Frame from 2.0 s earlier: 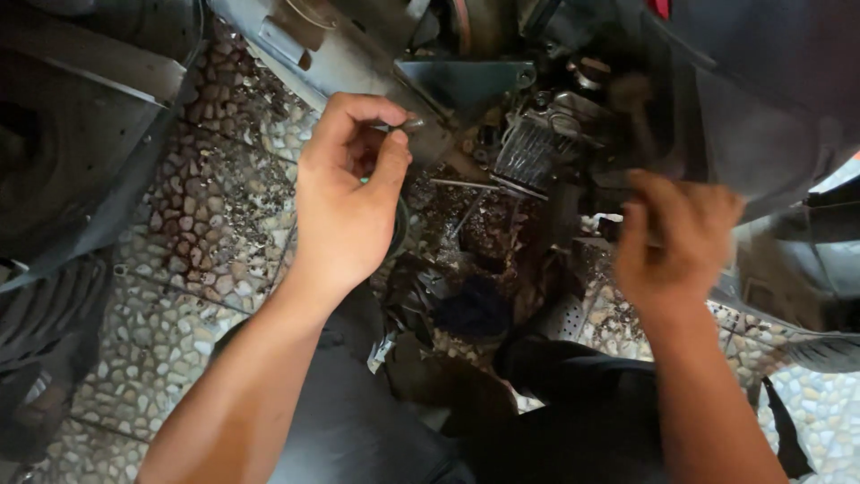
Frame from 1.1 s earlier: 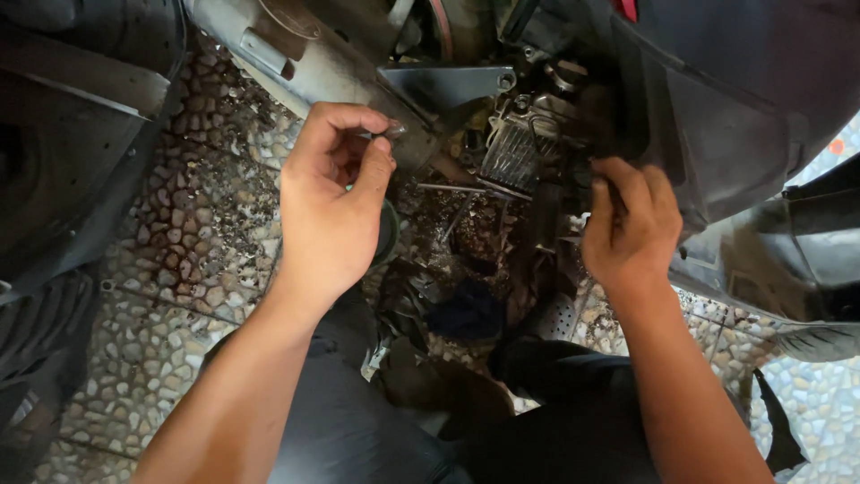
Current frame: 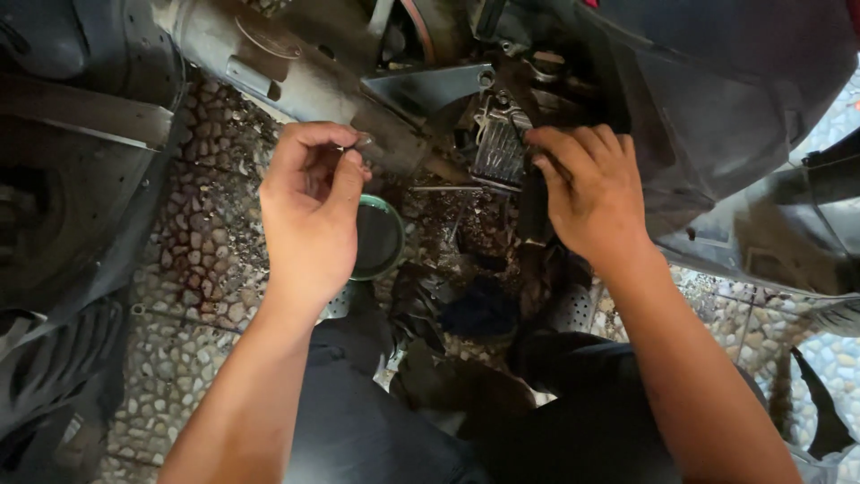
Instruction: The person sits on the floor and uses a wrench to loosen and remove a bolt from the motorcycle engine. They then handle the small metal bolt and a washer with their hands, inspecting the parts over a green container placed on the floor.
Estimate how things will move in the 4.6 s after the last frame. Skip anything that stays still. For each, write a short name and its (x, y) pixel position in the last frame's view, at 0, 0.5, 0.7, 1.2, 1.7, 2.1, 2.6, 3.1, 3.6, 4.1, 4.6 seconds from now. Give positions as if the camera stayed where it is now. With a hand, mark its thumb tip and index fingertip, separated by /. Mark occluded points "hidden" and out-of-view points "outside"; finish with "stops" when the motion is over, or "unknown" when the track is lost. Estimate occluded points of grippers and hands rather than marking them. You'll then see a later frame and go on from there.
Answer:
small metal bolt with washer: (352, 145) (353, 144) (356, 144) (354, 146) (346, 143) (365, 145) (373, 149) (364, 150) stops
rusty hammer-like hand tool: (540, 137) (562, 136) (556, 141) (524, 130) (575, 134) (625, 173) (589, 225) (609, 170) (602, 153) (600, 149) (595, 151)
right hand: (537, 163)/(531, 142) (564, 147)/(561, 135) (551, 152)/(548, 143) (519, 155)/(514, 134) (594, 172)/(589, 159) (694, 189)/(668, 194) (664, 215)/(631, 218) (665, 176)/(657, 179) (614, 177)/(616, 156) (614, 163)/(611, 144) (604, 167)/(600, 139)

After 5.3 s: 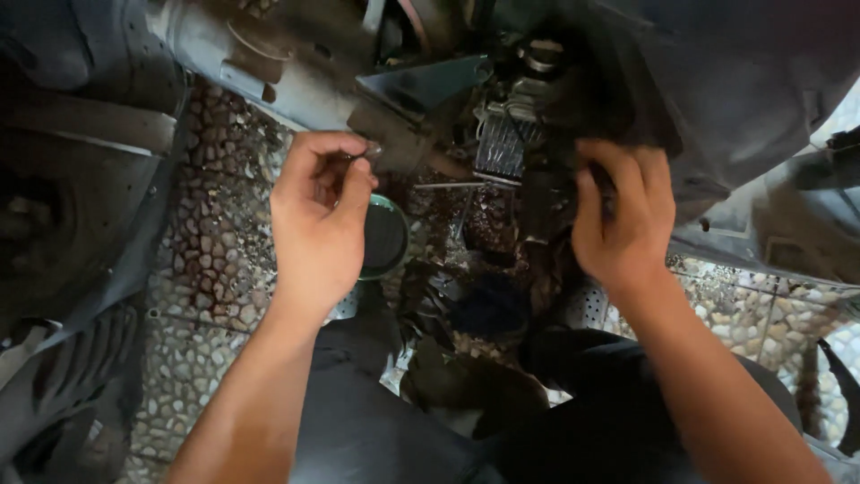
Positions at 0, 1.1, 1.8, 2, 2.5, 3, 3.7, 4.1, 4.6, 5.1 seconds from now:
small metal bolt with washer: (363, 153) (334, 158) (352, 174) (379, 178) (452, 173) (540, 155) (578, 201) (564, 197) (556, 221) (559, 226)
rusty hammer-like hand tool: (594, 148) (520, 259) hidden hidden hidden hidden hidden hidden hidden hidden
left hand: (365, 165)/(357, 150) (329, 170)/(321, 164) (344, 180)/(338, 171) (371, 184)/(364, 169) (454, 186)/(443, 167) (513, 171)/(511, 145) (536, 205)/(540, 170) (531, 207)/(535, 175) (540, 233)/(537, 210) (540, 240)/(534, 220)
right hand: (592, 168)/(589, 153) (501, 278)/(505, 282) (488, 273)/(497, 275) (450, 260)/(449, 256) (522, 196)/(524, 188) (563, 174)/(575, 136) (593, 189)/(615, 183) (576, 194)/(596, 187) (556, 223)/(563, 200) (557, 221)/(564, 201)

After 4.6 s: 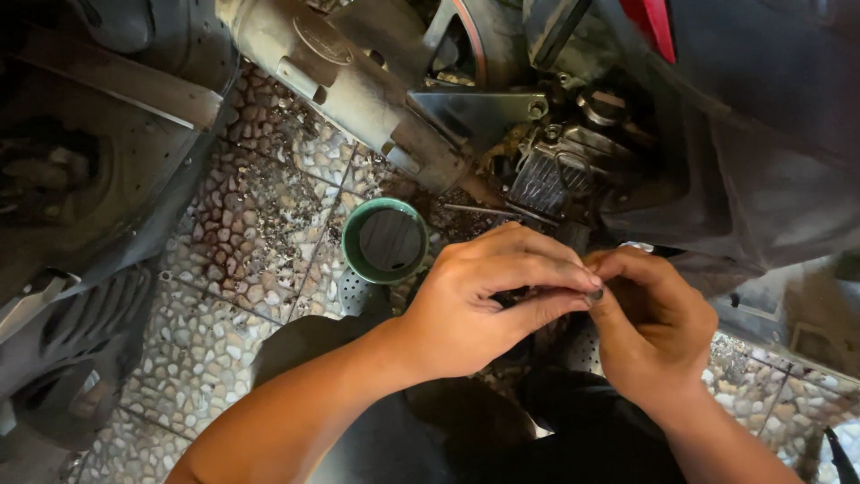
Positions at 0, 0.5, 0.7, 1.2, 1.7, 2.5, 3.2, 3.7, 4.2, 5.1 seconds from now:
left hand: (579, 308)/(582, 287) (578, 314)/(577, 296) (582, 322)/(580, 294) (571, 306)/(571, 282) (570, 296)/(573, 272) (570, 296)/(582, 274) (572, 301)/(585, 275) (573, 302)/(582, 281) (570, 296)/(579, 270) (561, 283)/(564, 272)
right hand: (591, 287)/(602, 267) (592, 285)/(603, 267) (614, 277)/(623, 266) (607, 277)/(638, 280) (606, 286)/(637, 293) (592, 302)/(638, 258) (585, 293)/(628, 260) (581, 298)/(622, 254) (594, 297)/(640, 277) (592, 290)/(618, 293)

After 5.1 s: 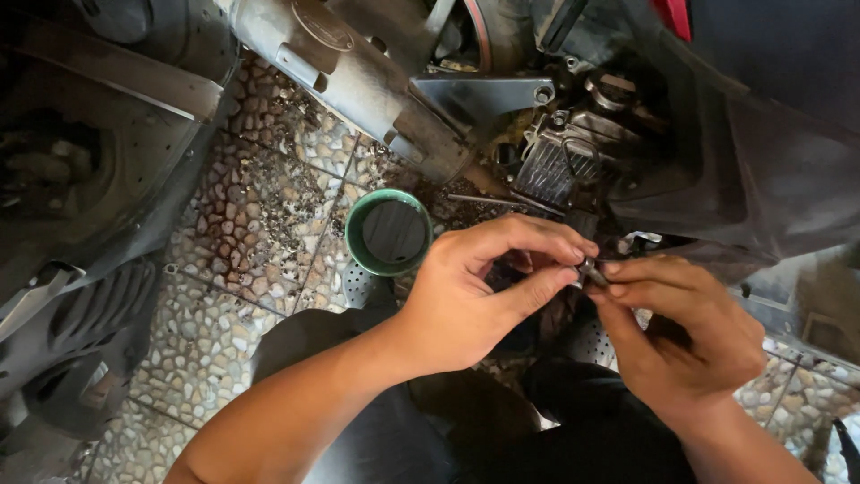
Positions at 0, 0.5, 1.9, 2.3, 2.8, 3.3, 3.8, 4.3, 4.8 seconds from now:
small metal bolt with washer: (595, 274) (601, 273) (590, 274) (583, 270) (572, 267) (587, 262) (581, 273) (579, 265) (588, 268)
right hand: (595, 281)/(622, 285) (604, 276)/(642, 286) (591, 281)/(624, 288) (584, 286)/(625, 293) (569, 293)/(594, 269) (593, 281)/(617, 254) (583, 287)/(609, 289) (590, 286)/(609, 272) (588, 287)/(629, 277)

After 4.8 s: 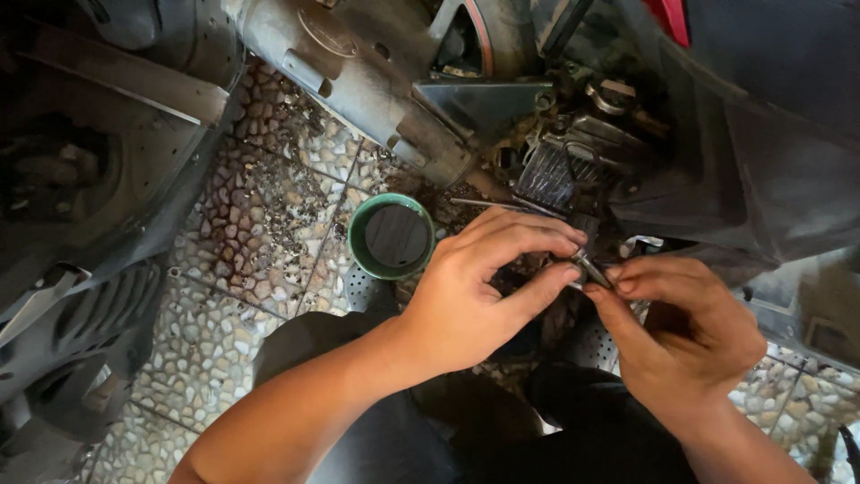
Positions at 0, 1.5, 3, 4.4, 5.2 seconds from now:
small metal bolt with washer: (593, 270) (590, 271) (596, 282) (590, 284) (586, 287)
left hand: (569, 276)/(567, 248) (567, 275)/(563, 259) (578, 305)/(584, 256) (573, 280)/(593, 263) (575, 286)/(599, 280)
right hand: (593, 290)/(633, 280) (592, 284)/(618, 281) (583, 318)/(652, 269) (576, 295)/(614, 253) (573, 294)/(605, 253)

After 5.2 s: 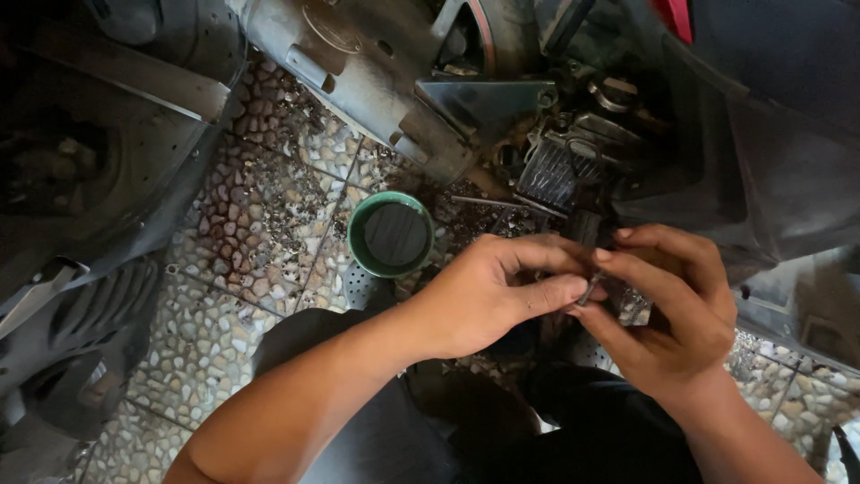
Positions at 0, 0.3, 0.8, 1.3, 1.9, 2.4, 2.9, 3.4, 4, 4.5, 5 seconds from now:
left hand: (579, 285)/(602, 279) (580, 296)/(590, 287) (581, 298)/(594, 293) (578, 288)/(606, 289) (580, 289)/(596, 284) (579, 286)/(601, 280) (578, 285)/(605, 272) (579, 288)/(602, 280) (577, 284)/(603, 268) (578, 287)/(602, 274) (582, 302)/(575, 283)
right hand: (576, 294)/(608, 253) (571, 294)/(600, 253) (575, 297)/(604, 254) (574, 300)/(603, 256) (578, 293)/(606, 246) (578, 292)/(606, 247) (577, 293)/(607, 248) (578, 294)/(608, 248) (571, 296)/(600, 254) (571, 297)/(598, 260) (564, 295)/(589, 262)

